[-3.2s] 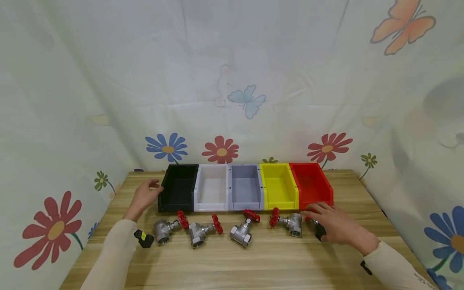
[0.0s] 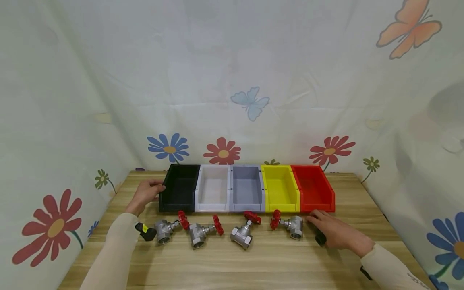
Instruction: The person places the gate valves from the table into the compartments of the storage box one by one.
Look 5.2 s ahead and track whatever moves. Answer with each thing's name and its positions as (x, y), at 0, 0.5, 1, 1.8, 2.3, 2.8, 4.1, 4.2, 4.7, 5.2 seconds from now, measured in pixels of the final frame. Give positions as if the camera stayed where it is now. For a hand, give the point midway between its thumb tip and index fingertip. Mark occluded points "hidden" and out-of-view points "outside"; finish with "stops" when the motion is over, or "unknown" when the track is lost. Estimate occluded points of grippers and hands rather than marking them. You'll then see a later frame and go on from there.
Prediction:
black gate valve with red handwheel: (320, 236) (320, 237) (319, 237) (322, 232) (323, 229) (325, 221) (323, 193) (322, 192) (318, 189) (315, 190)
right hand: (307, 230) (307, 230) (307, 231) (310, 226) (310, 222) (312, 215) (310, 190) (310, 189) (307, 185) (304, 187)

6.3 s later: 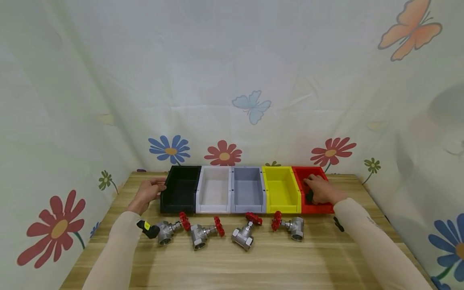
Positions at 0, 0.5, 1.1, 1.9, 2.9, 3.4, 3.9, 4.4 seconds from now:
right hand: (301, 191) (299, 192) (299, 190) (303, 188) (298, 196) (293, 208) (285, 217) (283, 225)

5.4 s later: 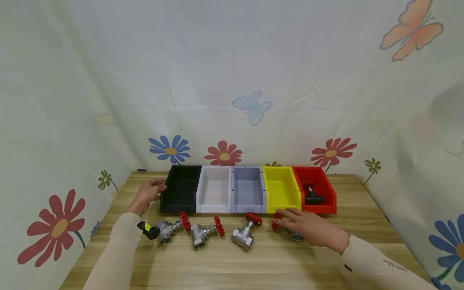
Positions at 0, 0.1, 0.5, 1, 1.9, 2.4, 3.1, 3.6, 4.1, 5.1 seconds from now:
silver gate valve with red handwheel: (290, 230) (290, 230) (289, 231) (288, 233) (288, 234) (288, 235) (288, 235) (290, 232) (293, 225) (288, 204)
right hand: (282, 225) (282, 226) (281, 228) (278, 232) (277, 233) (277, 232) (279, 230) (281, 228) (283, 223) (279, 200)

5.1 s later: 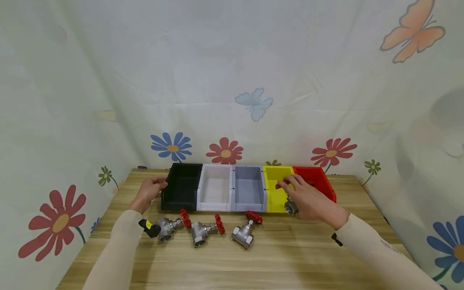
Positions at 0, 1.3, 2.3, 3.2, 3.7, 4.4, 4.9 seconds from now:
silver gate valve with red handwheel: (289, 201) (280, 185) (277, 189) stops
right hand: (280, 199) (273, 184) (268, 187) (267, 188) (267, 188) (266, 187) (269, 185)

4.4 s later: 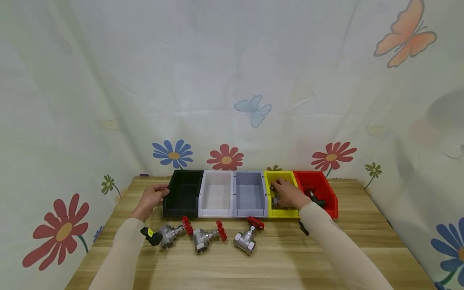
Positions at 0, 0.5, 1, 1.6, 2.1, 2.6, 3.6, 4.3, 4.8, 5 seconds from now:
right hand: (267, 193) (270, 190) (269, 187) (260, 195) (252, 205) (247, 216) (240, 229) (239, 232) stops

